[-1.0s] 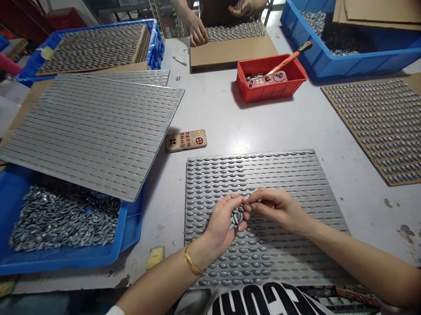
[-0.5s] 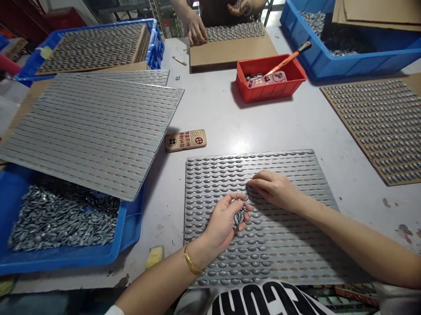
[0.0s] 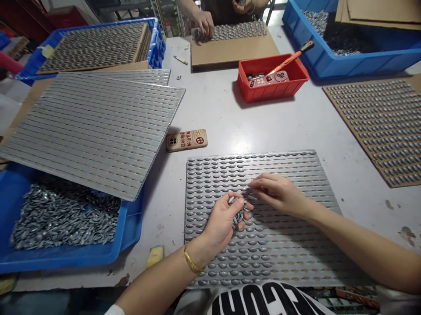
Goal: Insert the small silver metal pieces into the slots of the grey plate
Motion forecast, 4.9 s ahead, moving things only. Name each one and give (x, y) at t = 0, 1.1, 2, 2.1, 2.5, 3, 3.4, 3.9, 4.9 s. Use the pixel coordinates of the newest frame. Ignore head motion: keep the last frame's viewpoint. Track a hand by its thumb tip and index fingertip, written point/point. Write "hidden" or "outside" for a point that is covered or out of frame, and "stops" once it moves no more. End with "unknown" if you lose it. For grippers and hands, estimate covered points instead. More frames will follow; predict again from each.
handful of small silver metal pieces: (238, 214) (237, 215) (233, 214) (233, 213) (235, 217) (236, 215) (233, 216) (231, 208) (230, 207)
small silver oval metal piece: hidden hidden hidden hidden (243, 199) (248, 175) (248, 175) hidden hidden
right hand: (255, 191)/(248, 189) (256, 181)/(254, 181) (254, 184)/(247, 181) (253, 195)/(246, 191) (251, 206)/(243, 203) (254, 175)/(247, 176) (254, 175)/(248, 177) (249, 202)/(248, 206) (250, 185)/(244, 182)

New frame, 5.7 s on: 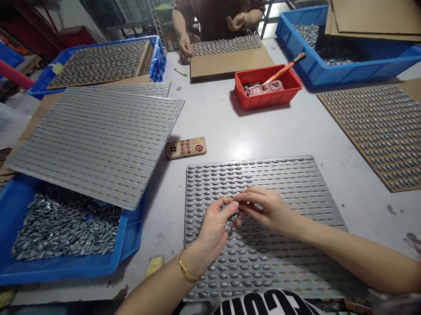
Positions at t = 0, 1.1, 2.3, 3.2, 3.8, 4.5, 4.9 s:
handful of small silver metal pieces: (231, 219) (231, 216) (230, 219) (247, 212) (245, 207) (249, 205) (252, 208)
left hand: (239, 202)/(238, 205) (240, 203)/(238, 200) (238, 203)/(240, 200) (260, 195)/(258, 194) (257, 191)/(251, 195) (265, 194)/(257, 193) (265, 197)/(260, 193)
right hand: (243, 206)/(233, 203) (251, 190)/(243, 186) (254, 171)/(245, 171) (261, 197)/(249, 193) (260, 169)/(253, 170) (268, 193)/(260, 193) (270, 200)/(253, 191)

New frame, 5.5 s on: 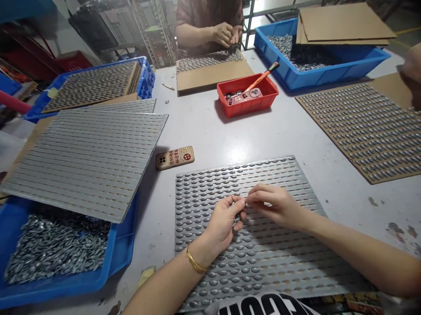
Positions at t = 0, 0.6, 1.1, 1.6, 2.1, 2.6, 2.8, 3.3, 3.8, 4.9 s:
small silver oval metal piece: (247, 202) (241, 176) (241, 173) hidden hidden hidden hidden hidden hidden hidden
left hand: (248, 201)/(245, 205) (239, 200)/(238, 200) (237, 198)/(240, 199) (240, 198)/(240, 200) (241, 198)/(240, 200) (240, 199)/(239, 200) (240, 199)/(239, 200) (235, 197)/(237, 199) (240, 195)/(249, 205) (244, 196)/(246, 202)
right hand: (253, 204)/(247, 207) (245, 177)/(242, 179) (245, 174)/(242, 175) (236, 166)/(236, 167) (236, 167)/(237, 167) (235, 167)/(237, 168) (236, 167)/(237, 167) (241, 162)/(240, 164) (245, 209)/(244, 215) (250, 204)/(244, 203)

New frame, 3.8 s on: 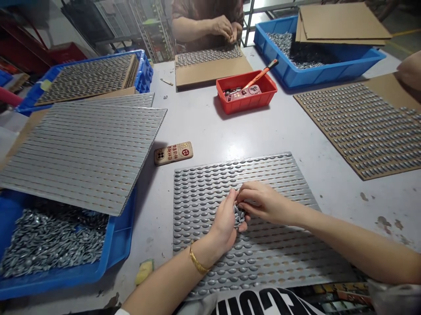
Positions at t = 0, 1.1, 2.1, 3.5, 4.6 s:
handful of small silver metal pieces: (239, 215) (237, 208) (230, 213) (236, 218) (235, 216)
small silver oval metal piece: hidden (242, 197) (240, 177) hidden hidden
left hand: (237, 189)/(246, 199) (241, 190)/(243, 196) (233, 202)/(237, 196) (243, 204)/(246, 196) (237, 198)/(242, 197)
right hand: (242, 202)/(241, 208) (247, 197)/(242, 197) (248, 179)/(238, 179) (248, 183)/(240, 183) (253, 199)/(245, 198)

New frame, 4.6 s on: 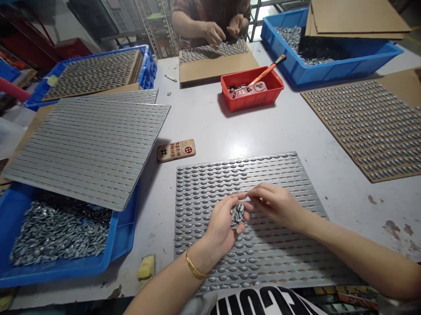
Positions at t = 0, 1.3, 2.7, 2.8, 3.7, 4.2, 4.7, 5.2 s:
handful of small silver metal pieces: (237, 214) (237, 215) (232, 214) (232, 214) (238, 220) (243, 224) stops
left hand: (239, 197)/(244, 196) (245, 199)/(242, 204) (247, 205)/(243, 204) (249, 205)/(244, 205) (236, 200)/(244, 203) (240, 199)/(248, 208) (248, 208)/(253, 208) (246, 209)/(252, 206)
right hand: (255, 198)/(247, 197) (247, 203)/(244, 202) (253, 198)/(244, 194) (254, 206)/(245, 205) (254, 197)/(245, 196) (250, 219)/(240, 213) (254, 212)/(252, 215) (255, 222)/(245, 219)

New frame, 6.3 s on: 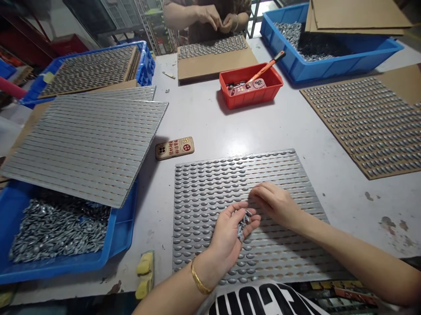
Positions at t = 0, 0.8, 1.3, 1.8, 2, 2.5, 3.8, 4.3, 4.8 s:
handful of small silver metal pieces: (243, 224) (239, 228) (236, 224) (237, 226) (225, 223) (235, 234) (234, 234) (239, 236) (241, 241)
small silver oval metal piece: hidden hidden hidden (251, 214) (253, 201) (248, 200) hidden hidden hidden
left hand: (248, 208)/(248, 206) (248, 213)/(249, 209) (246, 208)/(244, 206) (251, 213)/(247, 214) (227, 203)/(233, 204) (243, 216)/(245, 218) (241, 219)/(241, 218) (250, 221)/(252, 224) (243, 230)/(242, 227)
right hand: (257, 197)/(252, 199) (252, 204)/(244, 201) (253, 201)/(246, 198) (253, 213)/(253, 217) (260, 204)/(253, 204) (256, 204)/(248, 204) (256, 210)/(247, 210) (261, 226)/(250, 226) (258, 215)/(248, 215)

